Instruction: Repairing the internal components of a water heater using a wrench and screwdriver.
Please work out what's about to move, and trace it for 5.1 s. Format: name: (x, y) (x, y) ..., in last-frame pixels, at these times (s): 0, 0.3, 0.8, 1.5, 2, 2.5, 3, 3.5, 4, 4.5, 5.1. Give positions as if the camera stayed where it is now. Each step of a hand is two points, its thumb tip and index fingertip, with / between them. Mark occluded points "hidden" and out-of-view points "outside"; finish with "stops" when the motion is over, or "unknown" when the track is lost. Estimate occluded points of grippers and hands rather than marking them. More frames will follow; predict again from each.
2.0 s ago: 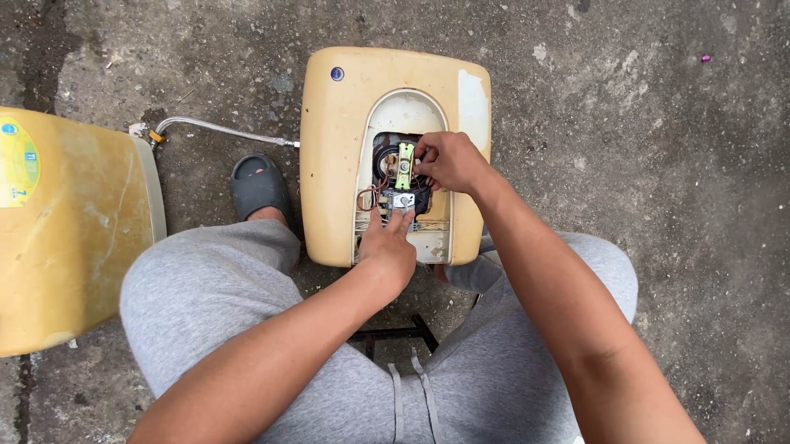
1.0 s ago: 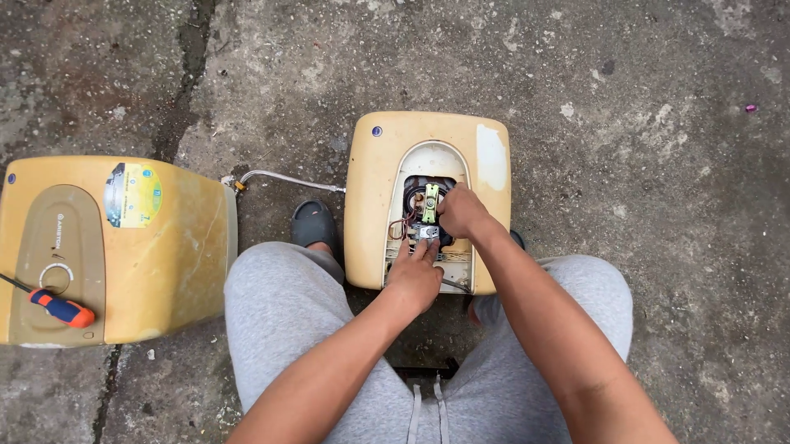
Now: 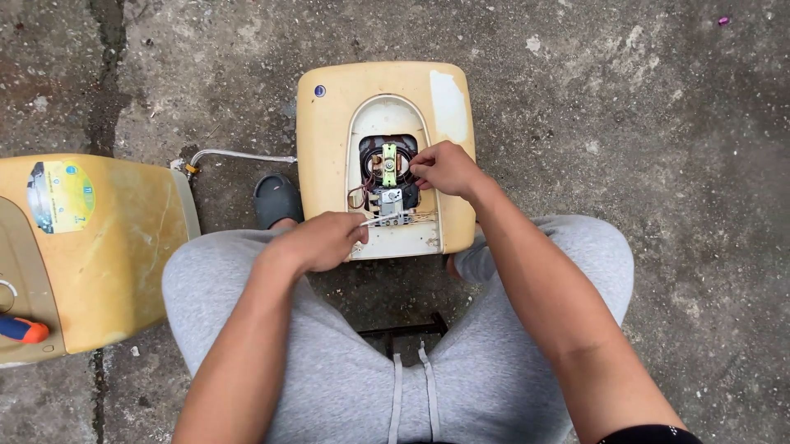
silver combination wrench: (383, 220) (372, 125) (392, 139) (397, 144) (398, 151) (402, 148) (395, 145) (395, 144) (369, 115) (396, 237) (398, 256)
left hand: (359, 226)/(361, 240) (375, 150)/(379, 154) (390, 162)/(386, 167) (388, 160)/(391, 170) (383, 160)/(386, 178) (384, 162)/(385, 172) (384, 158)/(381, 169) (386, 161)/(382, 170) (358, 142)/(358, 148) (371, 232)/(377, 236) (378, 238)/(389, 239)
right hand: (415, 169)/(411, 167) (408, 178)/(405, 174) (401, 182)/(402, 177) (396, 171)/(391, 176) (394, 172)/(393, 175) (396, 175)/(393, 176) (399, 176)/(396, 176) (395, 175)/(394, 176) (400, 175)/(397, 165) (404, 167)/(399, 152) (407, 170)/(397, 159)

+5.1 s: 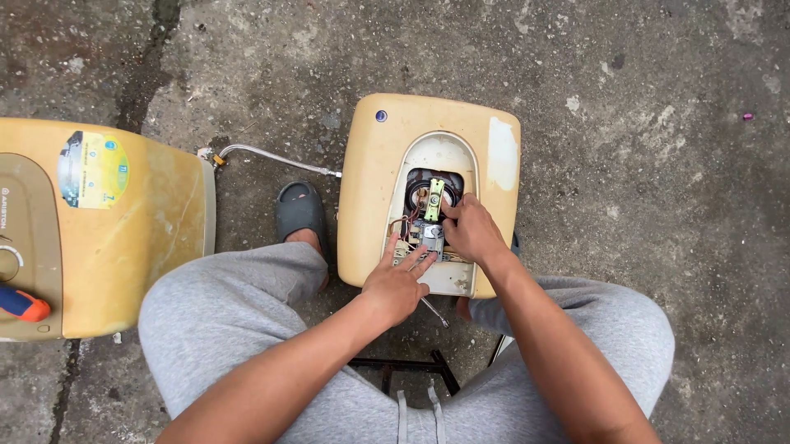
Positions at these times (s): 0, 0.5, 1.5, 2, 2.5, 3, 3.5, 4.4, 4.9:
silver combination wrench: (431, 308) (437, 307) (444, 339) (417, 319) (436, 293) (486, 237) (464, 228) stops
left hand: (415, 288)/(422, 288) (418, 292)/(428, 289) (414, 341)/(416, 334) (397, 334)/(393, 346) (419, 309)/(407, 323) (425, 276)/(415, 256) (431, 265)/(407, 240) (446, 259)/(438, 227) (448, 257)/(424, 221)
right hand: (449, 221)/(439, 206) (449, 220)/(447, 201) (453, 218)/(446, 206) (469, 216)/(461, 204) (483, 281)/(468, 256) (504, 252)/(500, 261) (478, 239)/(484, 261) stops

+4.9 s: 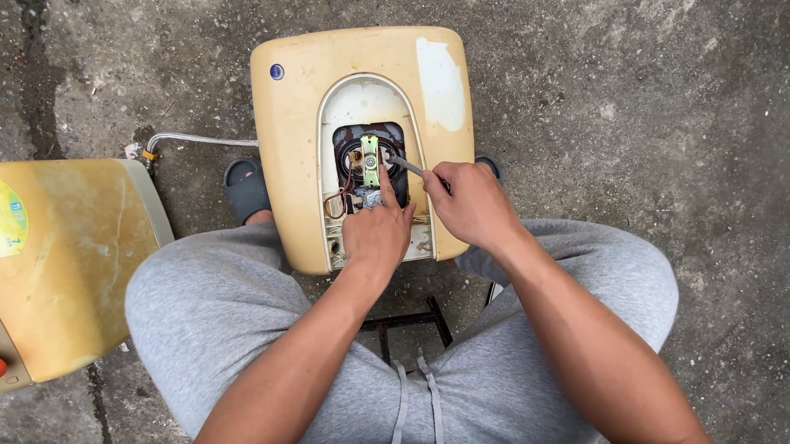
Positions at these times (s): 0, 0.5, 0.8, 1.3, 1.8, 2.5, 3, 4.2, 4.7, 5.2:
silver combination wrench: (415, 169) (423, 159) (432, 147) (427, 165) (418, 170) (409, 176) (406, 178) hidden hidden hidden
yellow water heater with open service compartment: (364, 149) (364, 149) (364, 149) (364, 149) (364, 149) (364, 149) (364, 149) (351, 159) (356, 156) (386, 164)
left hand: (412, 205)/(379, 169) (404, 202)/(376, 166) (392, 195)/(376, 164) (364, 171)/(349, 172) (362, 154)/(358, 133) (371, 155)/(344, 99) (375, 150)/(342, 97) (362, 149)/(336, 88) (367, 160)/(346, 95) (329, 231)/(304, 173)
right hand: (430, 178)/(440, 205) (443, 171)/(449, 196) (452, 166)/(443, 177) (446, 169)/(441, 172) (442, 172)/(435, 172) (426, 179)/(422, 178) (420, 184)/(421, 194) (413, 171)/(418, 181) (400, 173)/(414, 171) (415, 170)/(422, 179)

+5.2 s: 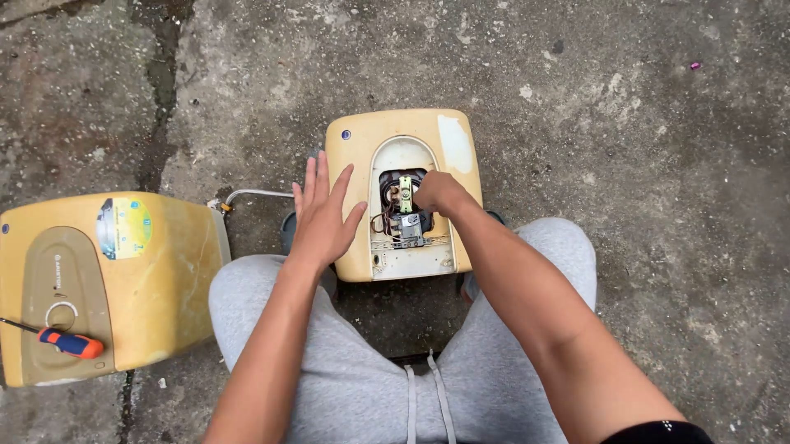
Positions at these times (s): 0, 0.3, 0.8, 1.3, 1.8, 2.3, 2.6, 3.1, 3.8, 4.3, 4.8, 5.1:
silver combination wrench: hidden hidden (431, 188) (418, 169) (414, 166) (412, 162) (407, 160) (410, 159) (410, 178) (398, 182) (396, 172) (397, 171)
yellow water heater with open service compartment: (404, 195) (400, 198) (399, 190) (399, 190) (394, 187) (394, 187) (391, 187) (392, 191) (386, 193) (385, 192) (383, 185) (384, 186)
left hand: (366, 205)/(351, 168) (349, 257)/(341, 228) (389, 273)/(392, 255) (399, 261)/(397, 245) (404, 262)/(404, 243) (403, 271)/(412, 240) (401, 273)/(408, 239) (419, 244)/(409, 242) (412, 246)/(408, 205) (418, 247)/(408, 208) (416, 250)/(419, 218) (415, 249)/(421, 219)
right hand: (426, 197)/(432, 206) (434, 195)/(433, 207) (440, 184)/(441, 197) (414, 184)/(413, 183) (410, 188)/(411, 185) (409, 187)/(412, 185) (410, 183)/(413, 181) (409, 181)/(418, 183) (412, 181)/(424, 196) (403, 189)/(396, 191) (402, 186)/(396, 191) (396, 189)/(394, 188)

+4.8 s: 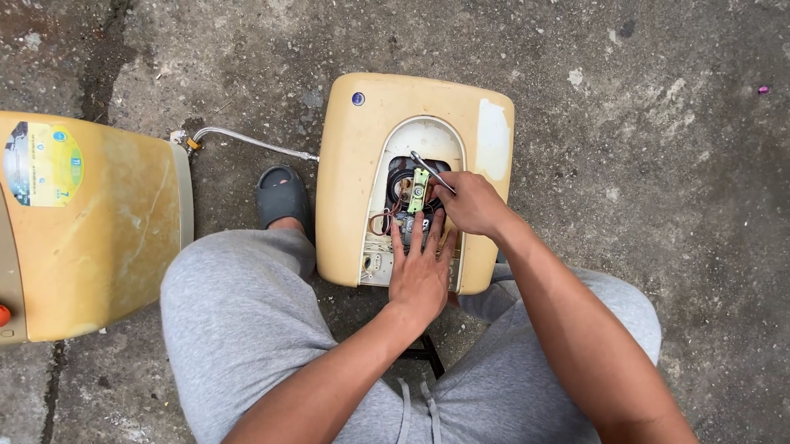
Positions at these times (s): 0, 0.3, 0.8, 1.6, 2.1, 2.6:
silver combination wrench: (436, 175) (439, 175) (438, 175) (446, 172) (431, 184) (437, 195)
right hand: (441, 195)/(430, 196) (433, 197)/(429, 193) (436, 192)/(432, 194) (445, 186)/(442, 189) (434, 202)/(430, 203) (435, 214)/(430, 213)

